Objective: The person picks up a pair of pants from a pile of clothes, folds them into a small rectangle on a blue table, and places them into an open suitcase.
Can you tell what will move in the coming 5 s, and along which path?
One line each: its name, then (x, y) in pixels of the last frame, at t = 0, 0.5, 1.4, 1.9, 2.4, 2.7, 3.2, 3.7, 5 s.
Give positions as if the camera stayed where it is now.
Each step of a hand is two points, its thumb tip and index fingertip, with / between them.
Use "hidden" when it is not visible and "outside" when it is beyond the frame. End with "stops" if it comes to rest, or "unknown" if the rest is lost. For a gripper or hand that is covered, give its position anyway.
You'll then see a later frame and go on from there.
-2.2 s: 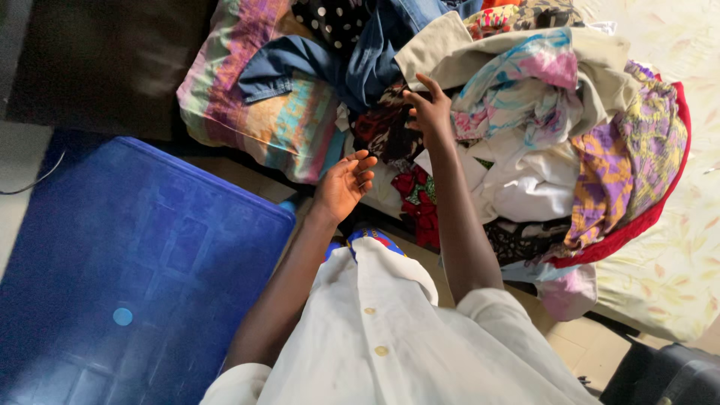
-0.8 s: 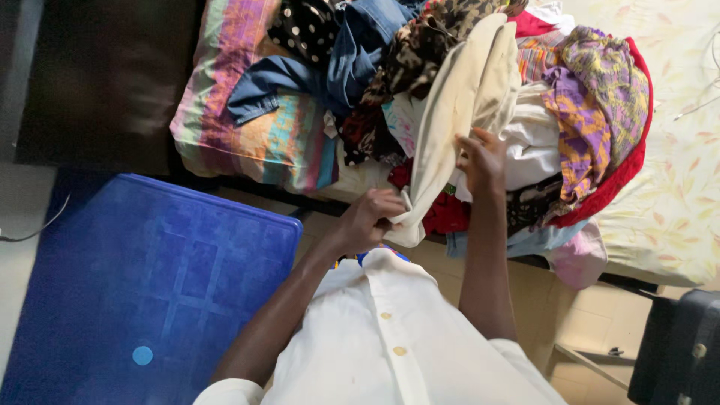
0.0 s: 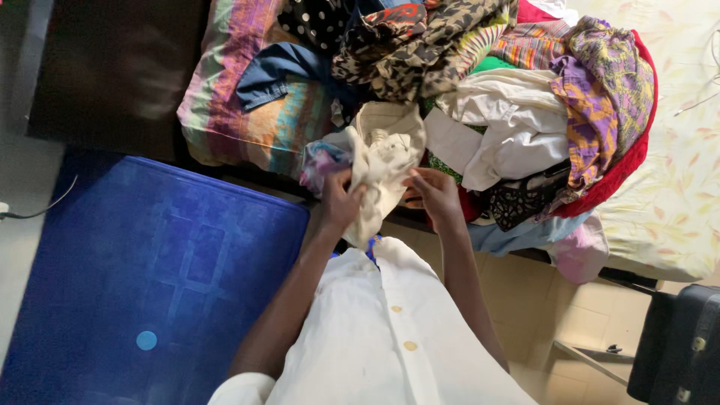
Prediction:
beige pants: (385, 163) (368, 192) (328, 314) (335, 368) outside outside outside outside outside
left hand: (366, 184)/(366, 176) (333, 216)/(326, 200) (322, 401)/(319, 375) outside outside outside outside outside outside
right hand: (404, 177)/(399, 178) (391, 208)/(389, 192) (342, 314)/(320, 294) (378, 356)/(365, 346) (361, 355)/(358, 345) outside outside outside outside

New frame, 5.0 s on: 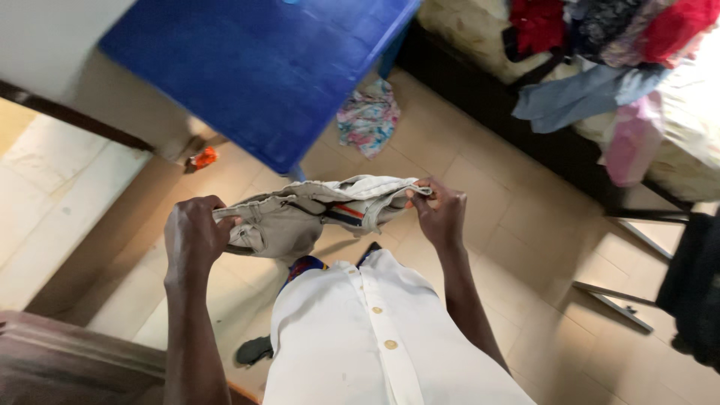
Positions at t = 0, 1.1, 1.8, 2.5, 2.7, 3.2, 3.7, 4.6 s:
beige pants: (315, 211) (210, 31) (248, 55) (251, 68) (250, 64) (250, 59) (248, 61) (250, 68)
left hand: (239, 219)/(224, 213) outside (253, 36)/(258, 34) (299, 28)/(301, 18) (304, 18)/(301, 15) (276, 16)/(277, 17) (266, 56)/(264, 53) (267, 65)/(261, 66)
right hand: (409, 189)/(414, 184) (310, 44)/(309, 45) (309, 65)/(314, 62) (255, 88)/(262, 79) (256, 86)/(263, 75) (262, 83)/(272, 75) (260, 73)/(272, 65) (251, 67)/(268, 73)

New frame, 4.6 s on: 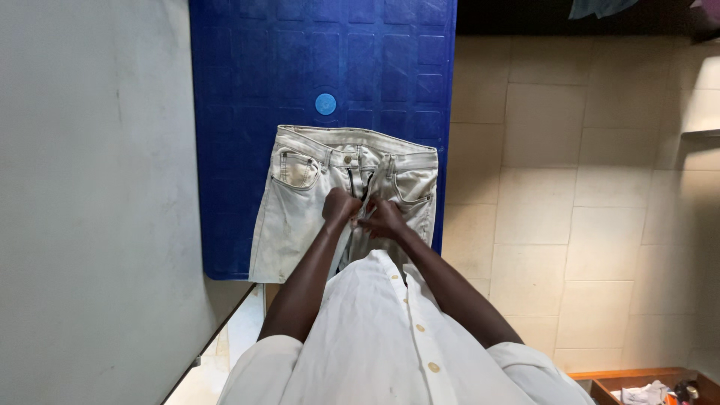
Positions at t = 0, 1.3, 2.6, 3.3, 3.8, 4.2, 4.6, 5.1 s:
left hand: (359, 204)/(350, 204) (359, 183)/(355, 191) (358, 172)/(348, 151) (355, 161)/(349, 159) (350, 159)/(345, 164) (359, 173)/(355, 173) (359, 183)/(356, 181) (355, 186)/(352, 179)
right hand: (357, 225)/(367, 213) (355, 215)/(368, 206) (376, 165)/(375, 165) (366, 174)/(370, 169) (363, 172)/(357, 174) (362, 181)/(357, 181) (362, 177)/(359, 182) (355, 181)/(357, 183)

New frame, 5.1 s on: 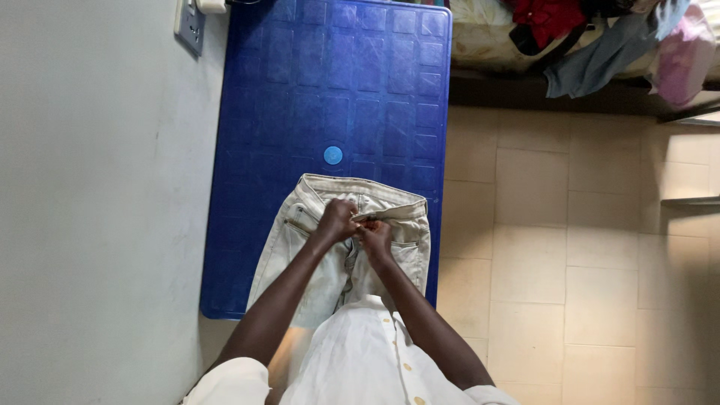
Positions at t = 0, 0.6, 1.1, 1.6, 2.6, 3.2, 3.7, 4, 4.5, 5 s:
beige pants: (343, 259) (346, 259) (345, 256) (344, 258) (347, 280) (350, 348) outside outside outside outside
left hand: (355, 227)/(352, 220) (357, 221)/(357, 219) (354, 224)/(354, 220) (351, 225)/(355, 220) (278, 259)/(258, 243) (246, 379)/(230, 348) outside outside outside outside
right hand: (356, 223)/(357, 225) (359, 225)/(361, 225) (363, 229)/(365, 228) (396, 224)/(390, 201) (439, 241)/(457, 235) (446, 307)/(458, 303) outside outside outside outside

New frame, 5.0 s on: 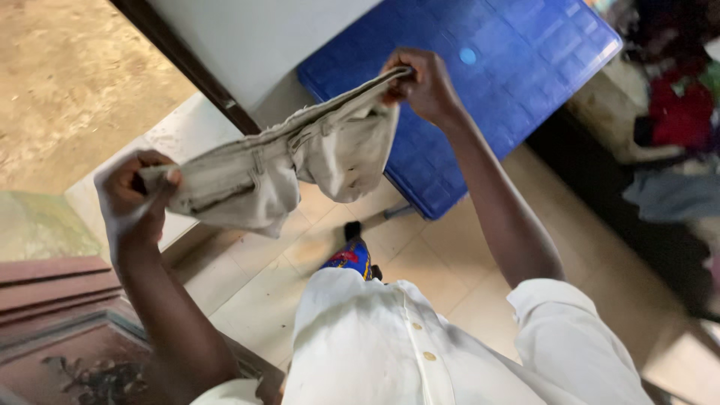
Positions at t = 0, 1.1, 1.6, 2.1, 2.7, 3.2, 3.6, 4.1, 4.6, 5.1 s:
beige pants: (292, 158) (391, 59) (431, 71) (447, 72) (456, 65) (457, 65) (463, 68) (465, 53) (462, 52) (492, 12)
left hand: (179, 167)/(172, 172) (499, 63)/(482, 66) (560, 36)/(554, 34) (538, 93)/(534, 81) (458, 130)/(457, 119) (448, 132)/(447, 130) (450, 126)/(447, 125) (466, 57)/(456, 64) (465, 51)/(461, 64) (489, 14)/outside
right hand: (388, 77)/(387, 74) outside outside outside (557, 58)/(562, 58) (508, 41)/(520, 32) (525, 26)/(531, 24) (509, 31)/(525, 20) (508, 31)/(514, 27) (546, 5)/outside

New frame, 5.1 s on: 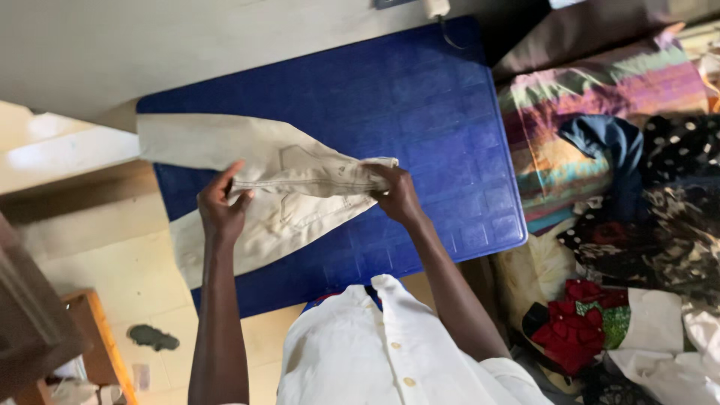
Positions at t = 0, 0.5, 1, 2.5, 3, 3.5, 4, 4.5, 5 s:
beige pants: (264, 186) (248, 203) (171, 84) (345, 181) (324, 189) (316, 181) (305, 181) (356, 183) (361, 180)
left hand: (254, 188)/(233, 162) (200, 211)/(194, 205) (104, 127)/(97, 130) (361, 227)/(364, 227) (293, 242)/(297, 238) (170, 181)/(156, 164) (172, 148)/(165, 138) (342, 217)/(355, 199) (323, 215)/(325, 204)
right hand: (370, 192)/(371, 154) (379, 169)/(367, 165) (336, 46)/(310, 34) (479, 177)/(498, 175) (379, 217)/(378, 212) (316, 209)/(318, 197) (324, 224)/(337, 212) (407, 208)/(414, 189) (368, 217)/(384, 193)

